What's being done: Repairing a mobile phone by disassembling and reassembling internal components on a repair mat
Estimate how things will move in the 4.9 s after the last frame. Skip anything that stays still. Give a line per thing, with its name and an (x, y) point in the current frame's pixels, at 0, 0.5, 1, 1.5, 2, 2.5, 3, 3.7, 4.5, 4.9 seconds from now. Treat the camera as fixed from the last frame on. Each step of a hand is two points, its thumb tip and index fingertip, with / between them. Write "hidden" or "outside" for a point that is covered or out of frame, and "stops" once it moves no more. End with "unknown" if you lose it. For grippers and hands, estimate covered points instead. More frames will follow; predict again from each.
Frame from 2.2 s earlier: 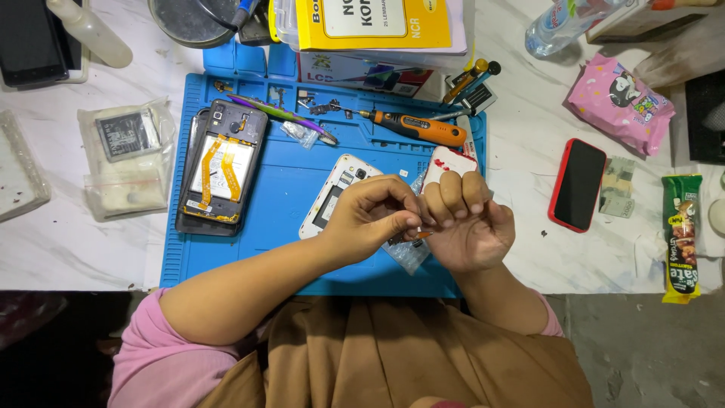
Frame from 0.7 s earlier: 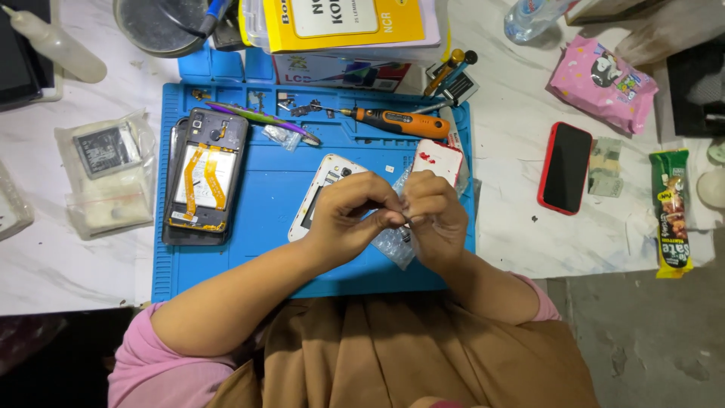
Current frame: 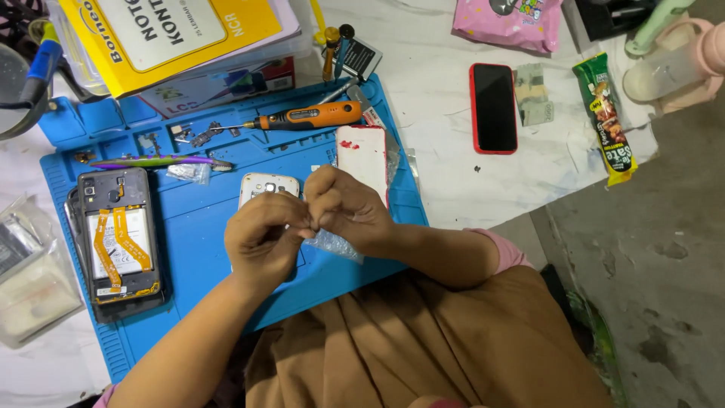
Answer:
crumpled white wipe: (583, 156) (586, 132) (587, 118) (503, 147) (234, 199) (152, 253) (169, 257) (194, 264) (260, 207) (217, 203)
left hand: (315, 227)/(307, 224) (280, 166)/(272, 171) (260, 161)/(256, 129) (316, 215)/(320, 172) (192, 166)/(245, 176) (103, 162)/(158, 210) (309, 267)/(314, 208) (108, 182)/(171, 201) (258, 180)/(285, 135) (234, 163)/(266, 130)
right hand: (324, 219)/(319, 228) (595, 133)/(593, 117) (581, 134)/(572, 125) (553, 117)/(529, 128) (223, 212)/(216, 198) (290, 186)/(281, 201) (292, 207)/(275, 203) (253, 226)/(226, 209) (285, 169)/(308, 186) (267, 227)/(255, 186)

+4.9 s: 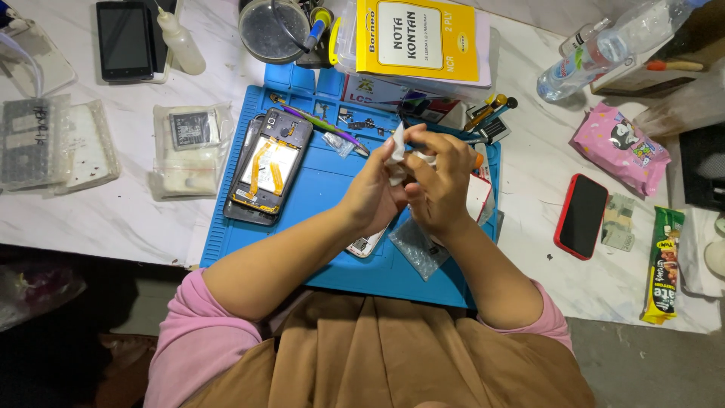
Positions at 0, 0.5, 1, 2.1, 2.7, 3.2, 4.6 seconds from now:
crumpled white wipe: (399, 156) (385, 145) (391, 160) (399, 141) (630, 224) (619, 250) (619, 250)
left hand: (391, 144)/(419, 135) (370, 132)/(396, 125) (392, 159)/(410, 155) (385, 135)/(414, 146) (417, 210)/(420, 146) (404, 202)/(406, 146) (421, 223)/(428, 197)
right hand: (415, 192)/(406, 165) (509, 155)/(482, 170) (411, 215)/(375, 169) (419, 168)/(398, 157) (625, 226)/(637, 213) (438, 187)/(441, 147) (387, 239)/(376, 196)

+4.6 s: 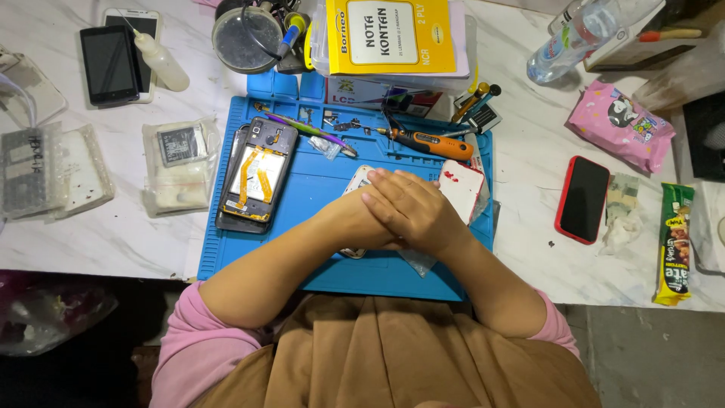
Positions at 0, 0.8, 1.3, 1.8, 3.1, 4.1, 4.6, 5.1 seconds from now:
left hand: (411, 220)/(416, 193) (433, 258)/(463, 270) (422, 289)/(419, 229) (375, 372)/(394, 363) outside/(402, 400) (373, 366)/(375, 342) (380, 383)/(392, 356) (402, 388)/(402, 358)
right hand: (376, 239)/(362, 196) (418, 188)/(408, 158) (385, 258)/(394, 251) (413, 397)/(389, 388) (409, 401)/(428, 391) outside outside (404, 380)/(392, 369)

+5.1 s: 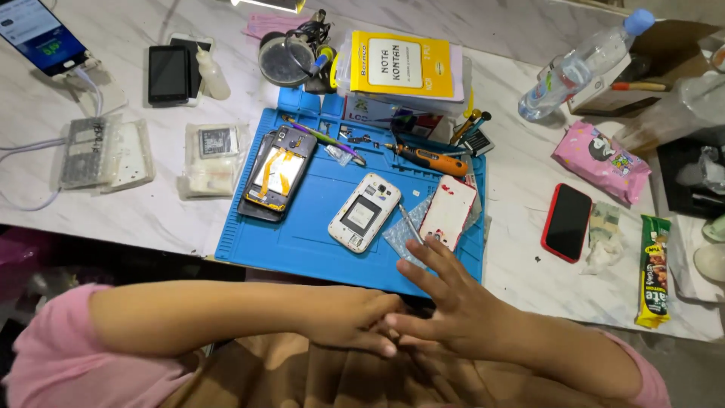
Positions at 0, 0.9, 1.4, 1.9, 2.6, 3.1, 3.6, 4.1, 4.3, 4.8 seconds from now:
silver precision screwdriver: (410, 224) (410, 224) (410, 224) (410, 224) (410, 224) (410, 224) (410, 224) (410, 226) (419, 223) (430, 197)
left hand: (394, 354)/(395, 334) (392, 351)/(400, 340) (370, 360)/(397, 331) (380, 364)/(411, 365) (382, 396)/(390, 397) (403, 402)/(413, 398) (353, 281)/(359, 279) (373, 241)/(369, 189) (369, 246)/(367, 190) (362, 250)/(353, 206)
right hand: (396, 342)/(386, 324) (406, 313)/(423, 315) (395, 296)/(388, 292) (419, 317)/(438, 313) (421, 326)/(437, 317) (408, 316)/(415, 327) (473, 261)/(470, 263) (412, 246)/(425, 241) (427, 234)/(434, 232) (443, 193)/(457, 185)

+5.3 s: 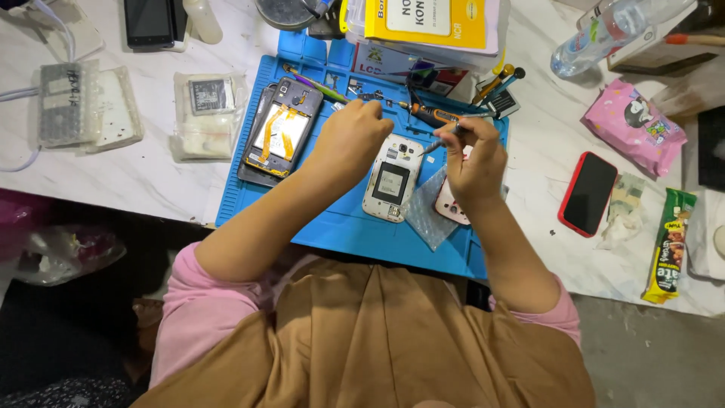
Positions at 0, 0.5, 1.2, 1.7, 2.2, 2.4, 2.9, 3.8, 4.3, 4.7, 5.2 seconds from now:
silver precision screwdriver: (442, 141) (426, 144) (403, 142) (397, 139) (397, 139) (398, 138) (397, 140) (398, 141) (408, 137) (405, 123) (405, 132)
left hand: (378, 137)/(379, 136) (385, 133)/(383, 138) (364, 141)/(365, 138) (386, 148)/(383, 145) (386, 151)/(384, 148) (388, 154)/(390, 150) (389, 153)/(391, 149) (389, 157)/(387, 150) (389, 153)/(400, 149) (394, 148)/(395, 134) (397, 166)/(394, 141)
right hand: (443, 134)/(460, 126) (422, 141)/(438, 131) (399, 152)/(417, 137) (390, 149)/(408, 136) (390, 150)/(405, 137) (389, 149)/(404, 136) (391, 150)/(400, 135) (389, 152)/(402, 143) (391, 147)/(408, 136) (390, 137)/(409, 126) (393, 146)/(413, 136)

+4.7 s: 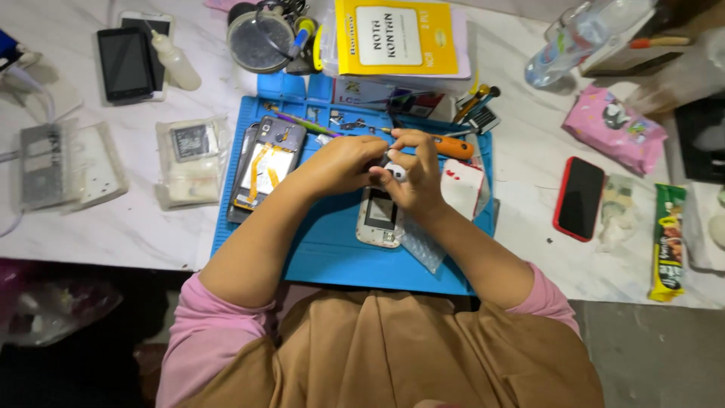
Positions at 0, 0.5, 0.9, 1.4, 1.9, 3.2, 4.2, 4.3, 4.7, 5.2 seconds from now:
silver precision screwdriver: (385, 160) (388, 170) (385, 178) (379, 179) (379, 174) (378, 171) (382, 165) stops
left hand: (379, 178)/(379, 164) (384, 195)/(379, 172) (379, 192)/(378, 174) (377, 195)/(373, 177) (365, 188)/(360, 179) (361, 185)/(355, 181) (356, 180)/(354, 177) (357, 183)/(355, 180) (362, 189)/(358, 182) (364, 188)/(361, 182)
right hand: (373, 170)/(391, 158) (377, 179)/(396, 168) (372, 188)/(389, 178) (377, 181)/(386, 176) (379, 176)/(384, 171) (375, 177)/(386, 168) (379, 171)/(390, 154) stops

